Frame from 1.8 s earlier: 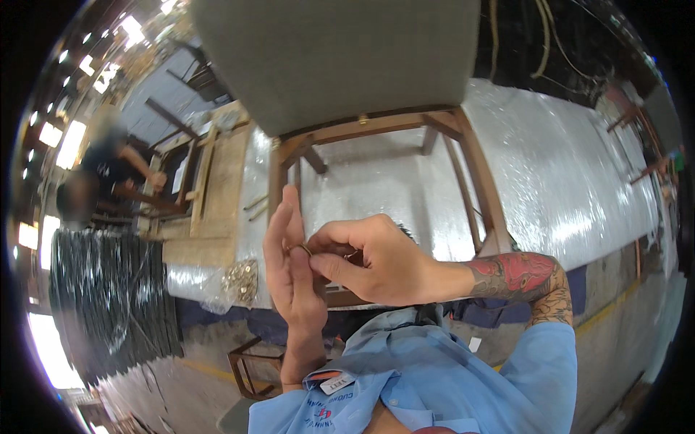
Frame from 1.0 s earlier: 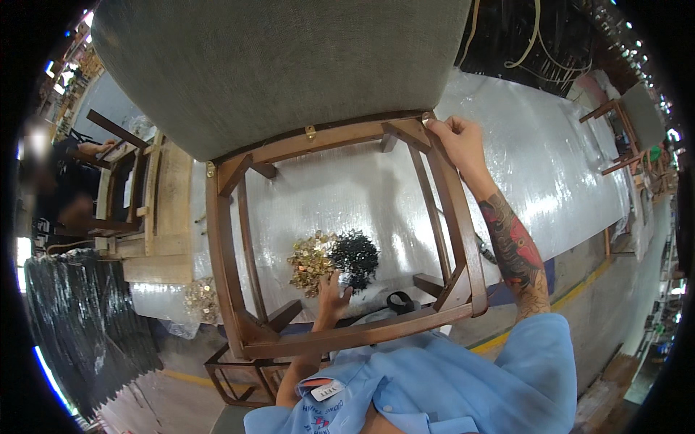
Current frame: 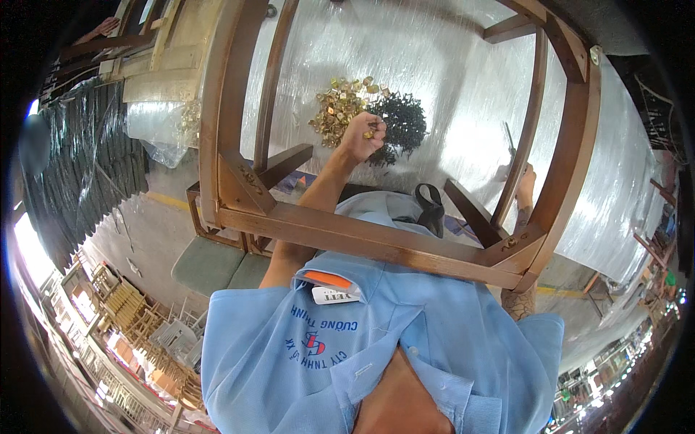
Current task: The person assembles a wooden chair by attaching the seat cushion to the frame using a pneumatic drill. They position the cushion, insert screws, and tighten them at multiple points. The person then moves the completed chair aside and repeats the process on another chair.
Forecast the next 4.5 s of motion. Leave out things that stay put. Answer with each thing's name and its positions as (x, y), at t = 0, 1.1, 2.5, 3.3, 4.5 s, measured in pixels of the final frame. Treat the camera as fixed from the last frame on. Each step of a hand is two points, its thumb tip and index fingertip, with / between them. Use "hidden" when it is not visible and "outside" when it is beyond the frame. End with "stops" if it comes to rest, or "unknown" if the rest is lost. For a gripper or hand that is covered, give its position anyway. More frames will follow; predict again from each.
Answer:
pneumatic screwdriver: (514, 165) (515, 196) (150, 325) (80, 283) (126, 158)
handful of black screws: (371, 129) hidden (142, 65) (173, 42) hidden
left hand: (375, 116)/(379, 120) (381, 178)/(370, 174) (121, 50)/(133, 37) (158, 2)/(189, 3) outside
right hand: (516, 167)/(520, 166) (505, 182)/(513, 180) (275, 269)/(253, 238) (187, 244)/(191, 213) (229, 84)/(234, 71)

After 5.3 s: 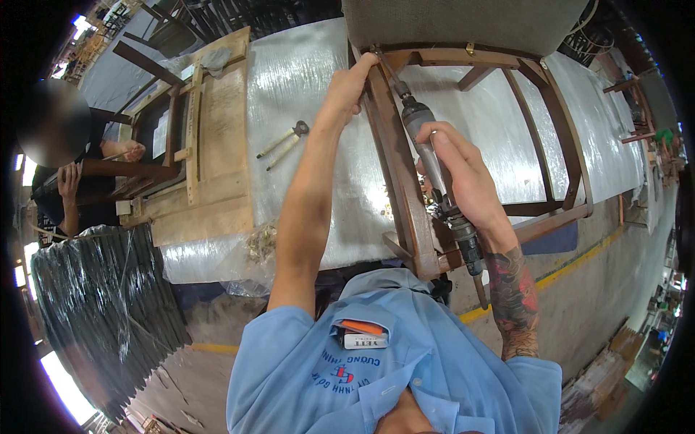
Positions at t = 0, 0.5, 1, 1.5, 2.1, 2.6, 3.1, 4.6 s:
pneumatic screwdriver: (432, 163) (433, 161) (432, 161) (423, 161) (419, 154) (416, 153) (421, 156) (577, 202)
left hand: (374, 58)/(372, 83) (371, 57)/(372, 85) (377, 57)/(372, 86) (376, 58)/(373, 87) (374, 56)/(373, 82) (372, 55)/(371, 79) (371, 52)/(368, 81) (430, 63)/(426, 66)
right hand: (441, 133)/(419, 142) (443, 124)/(421, 137) (444, 114)/(424, 135) (424, 118)/(413, 138) (419, 109)/(408, 129) (415, 104)/(405, 125) (414, 102)/(403, 120) (585, 185)/(572, 197)

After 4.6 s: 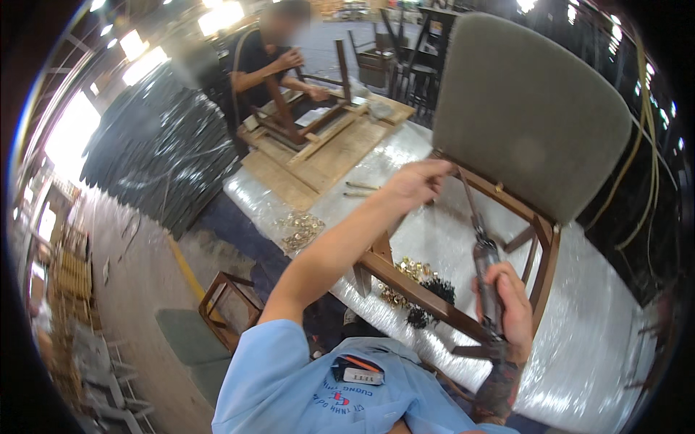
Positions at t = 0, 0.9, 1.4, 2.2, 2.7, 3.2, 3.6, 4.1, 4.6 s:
pneumatic screwdriver: (490, 288) (533, 301) (547, 316) (544, 301) (540, 292) (536, 290) (525, 303) (483, 297) (483, 298)
left hand: (444, 163)/(442, 165) (523, 182)/(518, 190) (545, 232)/(532, 248) (547, 229)/(535, 240) (545, 226)/(534, 238) (545, 227)/(533, 240) (498, 230)/(496, 235) (497, 201)/(497, 199) (497, 193)/(500, 191)
right hand: (503, 275)/(488, 281) (546, 292)/(529, 295) (562, 301)/(548, 302) (559, 278)/(546, 282) (558, 266)/(545, 270) (552, 260)/(542, 266) (545, 274)/(530, 278) (501, 269)/(488, 274) (500, 266)/(486, 270)

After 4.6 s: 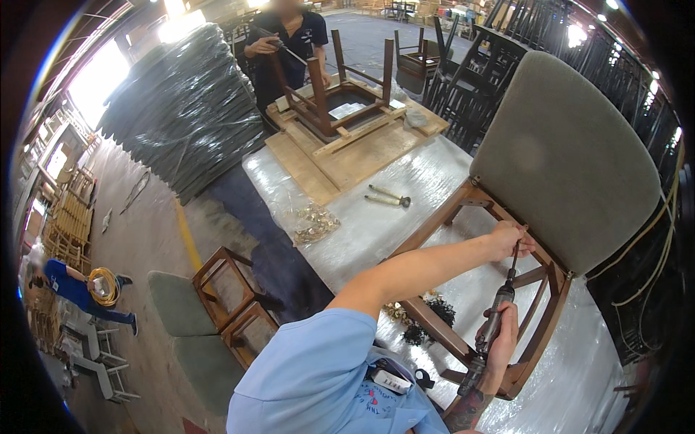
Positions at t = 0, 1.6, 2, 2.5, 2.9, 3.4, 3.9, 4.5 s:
pneumatic screwdriver: (490, 334) (478, 317) (482, 318) (483, 323) (496, 327) (499, 304) (501, 296) (497, 289)
left hand: (521, 232)/(524, 231) (506, 195)/(503, 205) (510, 198)/(507, 209) (512, 205)/(512, 215) (513, 229)/(509, 243) (518, 227)/(512, 234) (518, 233)/(511, 237) (522, 231)/(513, 241)
right hand: (513, 307)/(499, 308) (487, 295)/(473, 295) (490, 297)/(477, 296) (494, 296)/(479, 296) (514, 307)/(500, 306) (518, 282)/(503, 283) (520, 273)/(506, 272) (519, 265)/(506, 265)

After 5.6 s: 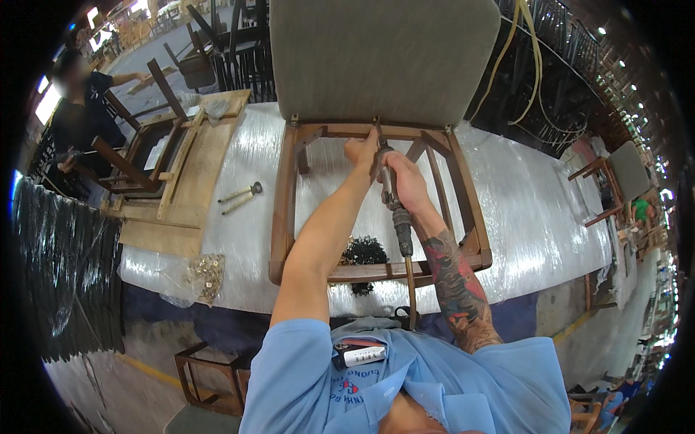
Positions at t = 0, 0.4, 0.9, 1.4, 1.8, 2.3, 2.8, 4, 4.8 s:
pneumatic screwdriver: (392, 190) (404, 195) (491, 244) (505, 238) (488, 234) (483, 237) (492, 257) (496, 273) (503, 267)
left hand: (377, 128)/(370, 142) (384, 120)/(395, 140) (439, 180)/(458, 196) (380, 279)/(379, 270) (377, 266)/(370, 259) (358, 253)/(362, 257) (366, 261)/(366, 260) (366, 253)/(366, 240) (369, 257)/(364, 245)
right hand: (392, 154)/(382, 163) (401, 160)/(393, 151) (465, 258)/(483, 215) (471, 224)/(476, 213) (451, 226)/(456, 215) (445, 229)/(451, 219) (459, 246)/(463, 231) (460, 261)/(468, 244) (466, 260)/(471, 235)

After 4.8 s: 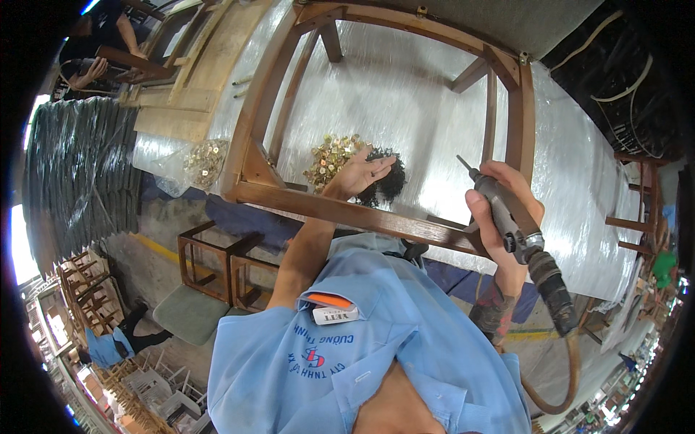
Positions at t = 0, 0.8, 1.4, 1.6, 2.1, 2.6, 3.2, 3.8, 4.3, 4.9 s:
pneumatic screwdriver: (516, 228) (551, 260) (573, 223) (575, 191) (561, 102) (603, 64) (588, 42) (566, 1) (550, 21) (481, 3)
handful of black screws: (377, 170) (415, 167) (447, 150) (457, 145) (459, 128) (380, 106) (378, 109) (380, 84) stops
left hand: (377, 161)/(379, 148) (417, 147)/(425, 158) (441, 146)/(450, 159) (457, 124)/(461, 137) (456, 107)/(461, 117) (386, 108)/(373, 100) (380, 105)/(379, 110) (389, 74)/(396, 87) (389, 93)/(396, 87) (379, 55)/(387, 57)
right hand: (470, 194)/(489, 166) (499, 221)/(527, 206) (517, 171)/(539, 168) (542, 157)/(559, 149) (541, 80)/(546, 72) (585, 44)/(597, 34) (567, 23)/(581, 18) outside outside/(542, 3) outside

